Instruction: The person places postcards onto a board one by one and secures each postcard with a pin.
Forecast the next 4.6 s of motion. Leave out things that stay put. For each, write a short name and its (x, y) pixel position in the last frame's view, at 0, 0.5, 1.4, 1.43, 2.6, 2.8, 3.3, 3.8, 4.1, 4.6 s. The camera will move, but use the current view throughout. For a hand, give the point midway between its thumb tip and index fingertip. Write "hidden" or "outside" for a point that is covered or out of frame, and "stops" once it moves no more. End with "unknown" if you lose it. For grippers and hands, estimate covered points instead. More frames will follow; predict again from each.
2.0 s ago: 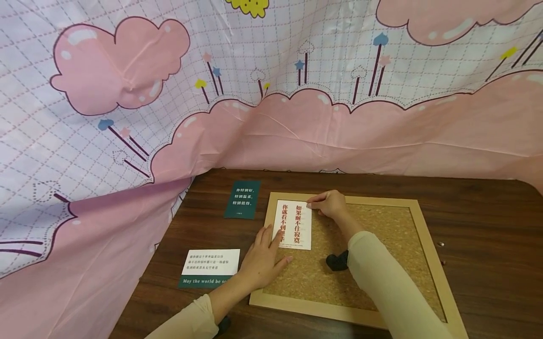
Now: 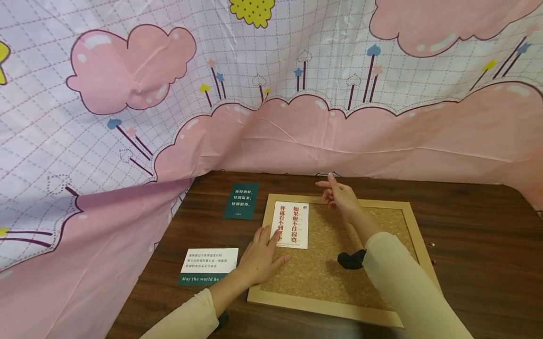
right hand: (325, 179) (341, 171) (366, 206) (366, 206) (405, 250) (410, 262) (413, 279) (415, 284) stops

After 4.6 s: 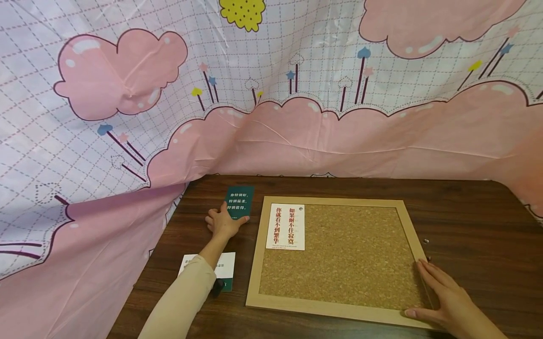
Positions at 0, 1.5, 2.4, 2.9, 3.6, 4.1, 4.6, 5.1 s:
dark green postcard with white text: (238, 203) (239, 205) (258, 196) (286, 206) (308, 218) (319, 226) (323, 227) (324, 228)
left hand: (241, 208) (242, 210) (263, 201) (290, 210) (312, 221) (324, 229) stops

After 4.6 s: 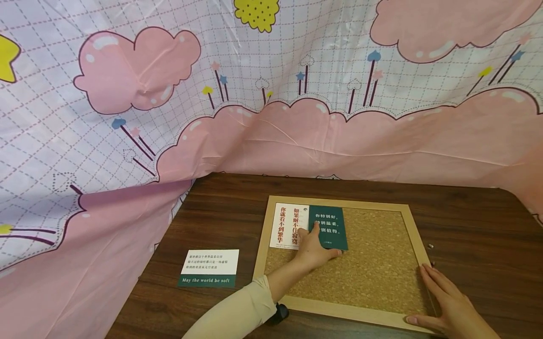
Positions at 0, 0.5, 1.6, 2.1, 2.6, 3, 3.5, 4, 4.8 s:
left hand: (331, 233) (330, 232) (330, 234) (329, 235) (328, 235) (326, 234) (325, 235) (325, 235) (321, 220)

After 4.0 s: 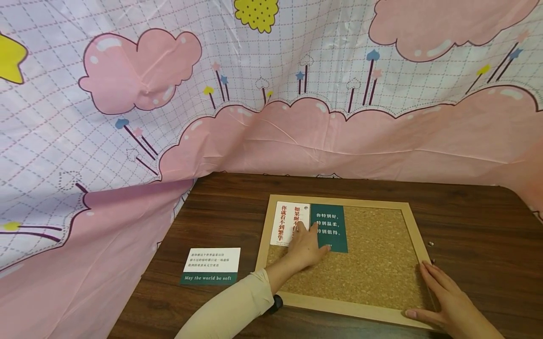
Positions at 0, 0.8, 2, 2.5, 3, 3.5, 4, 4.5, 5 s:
left hand: (326, 233) (322, 218) (317, 246) (321, 251) stops
right hand: (413, 282) (416, 276) (447, 254) (432, 256) (432, 258) (433, 260) (435, 260) (435, 261) (438, 256)

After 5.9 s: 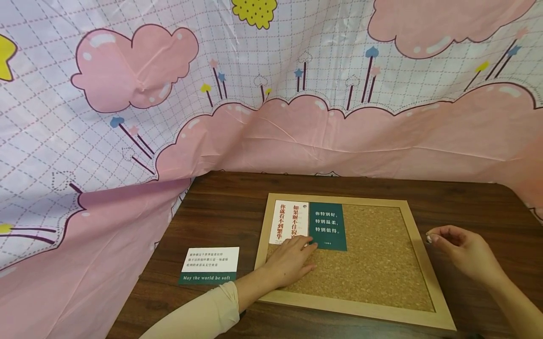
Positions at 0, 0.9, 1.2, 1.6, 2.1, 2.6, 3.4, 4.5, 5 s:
small silver pin: (428, 238) (403, 218) (386, 215) (375, 212) (361, 210) (347, 209) (341, 207) (337, 207) (336, 207)
right hand: (430, 235) (405, 214) (390, 212) (376, 210) (364, 208) (351, 207) (345, 204) (340, 204) (339, 206)

